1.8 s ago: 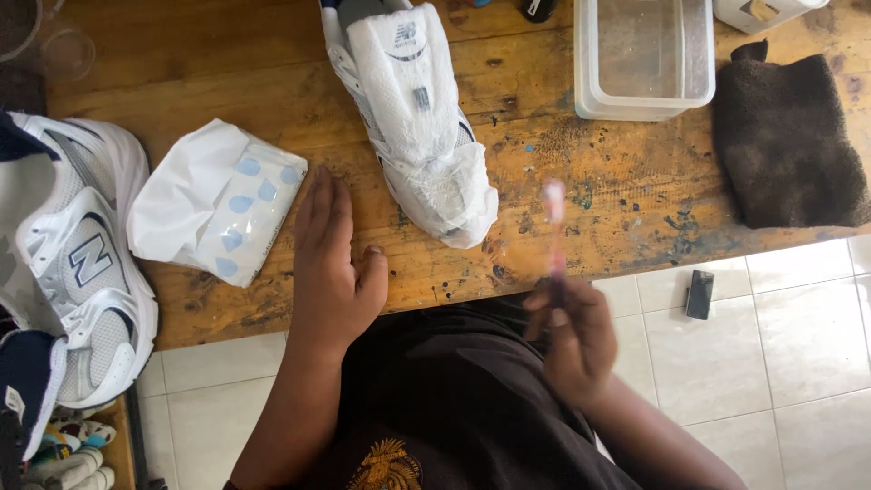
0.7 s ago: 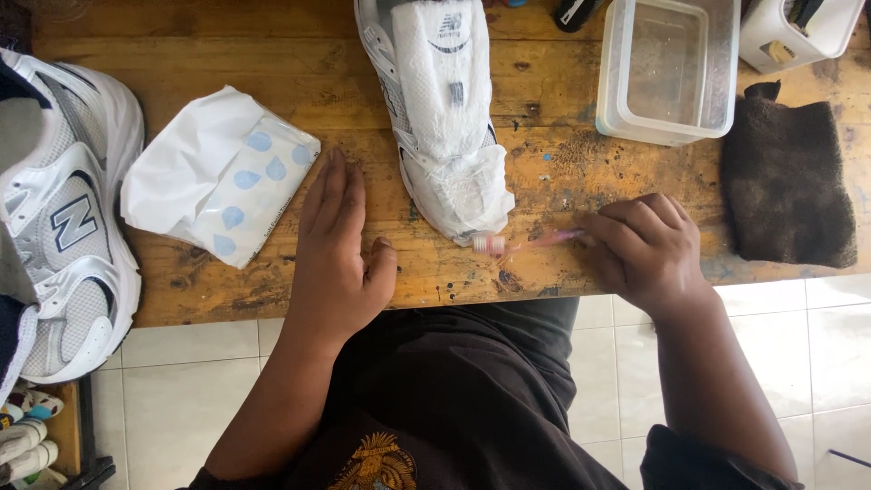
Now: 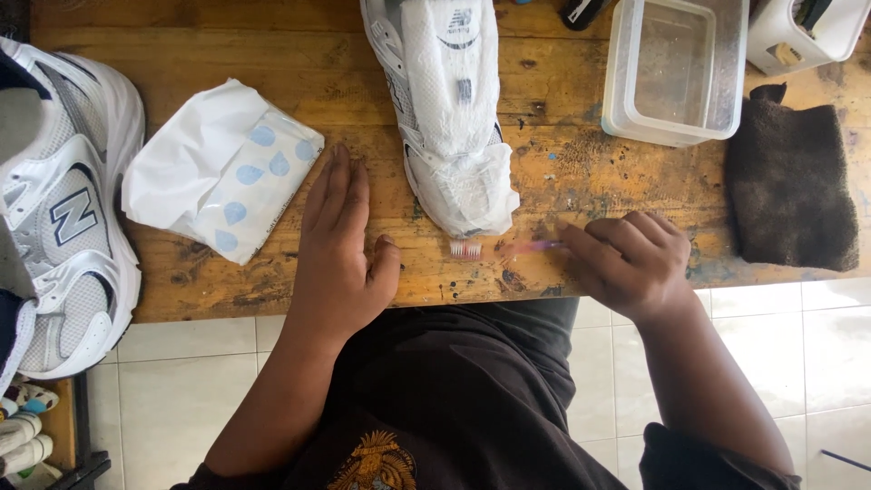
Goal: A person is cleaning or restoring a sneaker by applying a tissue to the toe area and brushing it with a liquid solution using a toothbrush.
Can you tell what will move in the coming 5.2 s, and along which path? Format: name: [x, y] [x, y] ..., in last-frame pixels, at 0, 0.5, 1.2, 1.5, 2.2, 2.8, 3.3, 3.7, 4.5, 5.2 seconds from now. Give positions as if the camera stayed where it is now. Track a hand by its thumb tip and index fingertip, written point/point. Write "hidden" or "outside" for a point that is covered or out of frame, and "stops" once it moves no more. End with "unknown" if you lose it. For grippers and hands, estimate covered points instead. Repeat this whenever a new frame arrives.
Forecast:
pink and purple toothbrush: [531, 246] [526, 243] [501, 252] [496, 257] [541, 281] [494, 281] [501, 259] [553, 241] [730, 126] [710, 127]
white sneaker covered with tissue: [448, 106] [448, 106] [448, 106] [448, 106] [448, 106] [448, 106] [448, 106] [448, 106] [448, 106] [412, 97]
left hand: [381, 234]/[363, 162] [381, 235]/[362, 163] [382, 237]/[364, 165] [381, 237]/[362, 165] [380, 239]/[362, 165] [385, 239]/[364, 167] [386, 242]/[370, 164] [386, 243]/[368, 165] outside [336, 13]/[343, 22]
right hand: [570, 242]/[562, 232] [570, 242]/[558, 236] [529, 261]/[531, 253] [522, 273]/[525, 256] [576, 292]/[565, 288] [497, 300]/[471, 317] [508, 271]/[480, 283] [557, 264]/[523, 269] [707, 180]/[718, 164] [721, 157]/[731, 156]

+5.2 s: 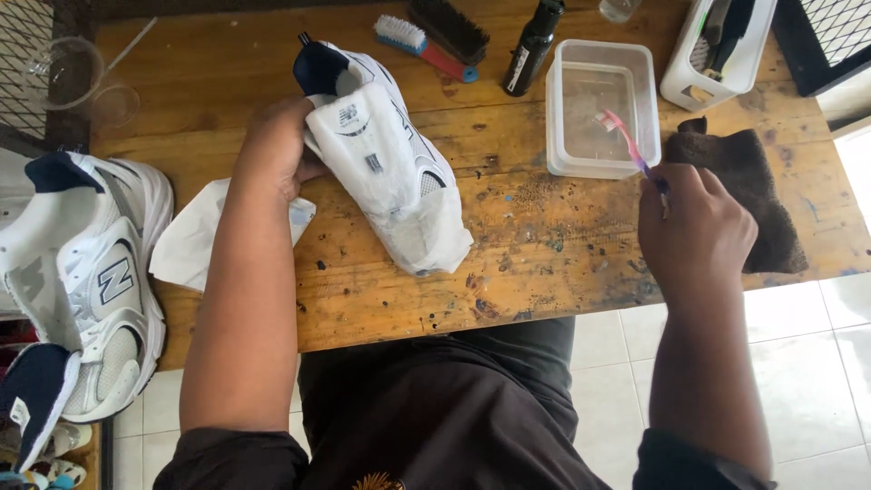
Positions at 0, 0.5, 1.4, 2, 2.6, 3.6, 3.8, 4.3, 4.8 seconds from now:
pink and purple toothbrush: [637, 158] [640, 156] [479, 251] [480, 245] [486, 243] [490, 240] [486, 241] [488, 232] [476, 233]
left hand: [322, 107]/[328, 112] [307, 123]/[296, 133] [306, 123]/[292, 130] [306, 121]/[296, 129] [307, 120]/[293, 136] [310, 123]/[298, 133] [313, 125]/[306, 129] [314, 124]/[302, 133] [314, 125]/[317, 111]
right hand: [652, 181]/[660, 179] [666, 177]/[654, 160] [499, 283]/[489, 255] [496, 281]/[493, 249] [513, 274]/[510, 254] [527, 268]/[524, 257] [520, 267]/[518, 257] [523, 260]/[524, 251] [514, 258]/[506, 251]

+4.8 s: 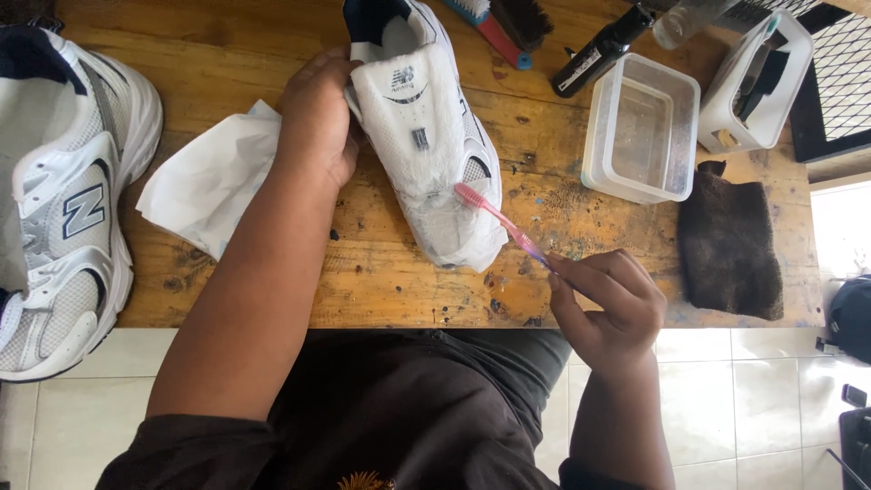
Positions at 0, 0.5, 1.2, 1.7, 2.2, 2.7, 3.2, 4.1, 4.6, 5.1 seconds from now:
pink and purple toothbrush: [521, 238] [533, 296] [503, 298] [493, 310] [475, 301] [470, 302] [493, 296] [509, 266] [535, 250] [526, 247]
white sneaker covered with tissue: [430, 136] [423, 137] [415, 134] [413, 132] [405, 131] [406, 130] [410, 131] stops
left hand: [357, 77]/[365, 62] [354, 78]/[350, 72] [353, 66]/[349, 68] [356, 62]/[347, 66] [343, 69]/[331, 70] [343, 72]/[333, 71] [345, 68]/[330, 73] [346, 72]/[340, 70] [352, 73]/[335, 76] [343, 72]/[324, 80]
right hand: [556, 272]/[552, 264] [542, 354]/[543, 334] [508, 350]/[506, 321] [488, 352]/[475, 345] [466, 345]/[454, 344] [454, 350]/[443, 350] [481, 342]/[465, 330] [510, 319]/[516, 279] [554, 300]/[561, 270] [547, 294]/[552, 261]

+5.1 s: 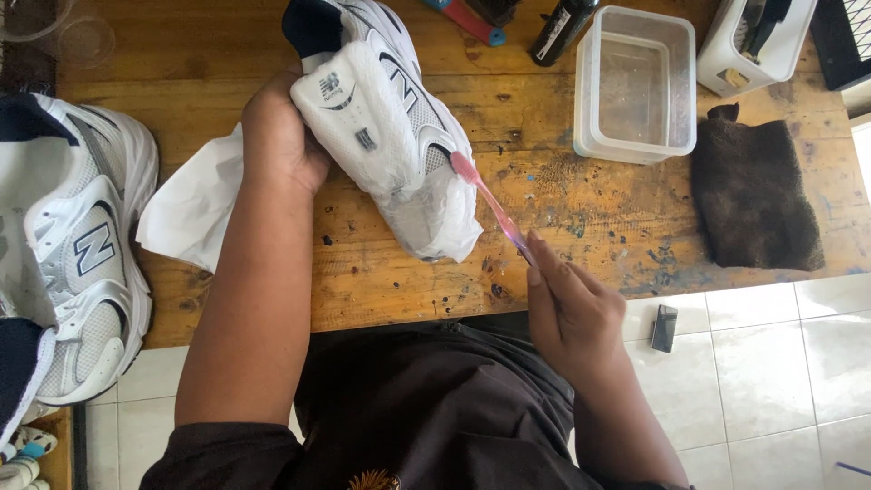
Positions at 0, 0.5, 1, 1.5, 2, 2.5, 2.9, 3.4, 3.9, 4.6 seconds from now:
pink and purple toothbrush: [508, 227] [503, 251] [511, 257] [513, 268] [524, 272] [475, 335] [513, 269] [515, 279] [500, 278] [477, 332]
right hand: [536, 272]/[535, 239] [541, 285]/[531, 263] [554, 287]/[547, 268] [546, 294]/[545, 273] [553, 305]/[554, 287] [493, 352]/[494, 330] [536, 278]/[538, 266] [542, 284]/[543, 265] [522, 283]/[526, 265] [478, 362]/[471, 370]

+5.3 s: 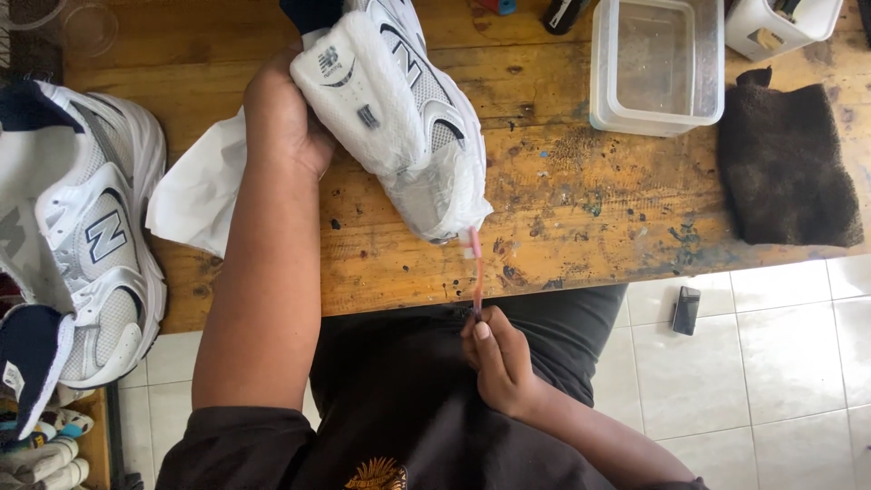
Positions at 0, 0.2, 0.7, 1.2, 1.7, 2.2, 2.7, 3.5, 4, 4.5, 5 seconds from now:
pink and purple toothbrush: [478, 293] [479, 291] [471, 295] [482, 293] [495, 286] [484, 280] [712, 133] [696, 112] [527, 266] [506, 272] [497, 286]
right hand: [482, 327]/[466, 339] [483, 325]/[466, 340] [474, 327]/[464, 339] [484, 326]/[471, 337] [495, 317]/[476, 327] [487, 313]/[469, 322] [716, 180]/[710, 173] [718, 140]/[703, 135] [544, 296]/[542, 278] [526, 303]/[528, 286] [521, 306]/[523, 292]

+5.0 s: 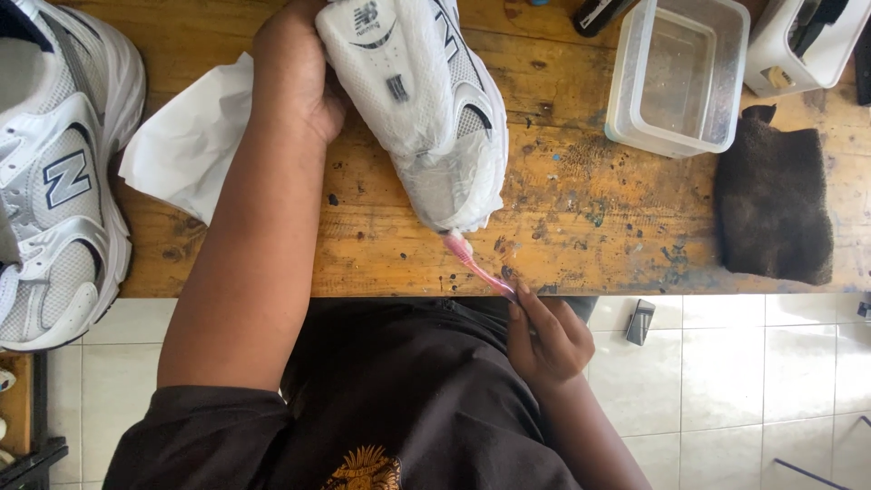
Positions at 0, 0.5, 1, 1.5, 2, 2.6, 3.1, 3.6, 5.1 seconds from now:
pink and purple toothbrush: [498, 283] [488, 282] [494, 299] [502, 292] [501, 289] [476, 279] [466, 285] [448, 290] [449, 269]
left hand: outside/[331, 4] [348, 1]/[329, 7] outside/[332, 1] [346, 1]/[324, 6] [338, 5]/[317, 13] [341, 10]/[330, 9] [334, 18]/[312, 21] [329, 15]/[307, 20] [331, 14]/[318, 15]
right hand: [519, 306]/[524, 292] [509, 301]/[513, 287] [503, 336]/[496, 327] [504, 329]/[500, 322] [506, 325]/[496, 321] [478, 323]/[457, 300] [460, 318]/[446, 312] [441, 330]/[428, 322] [422, 305]/[426, 303]

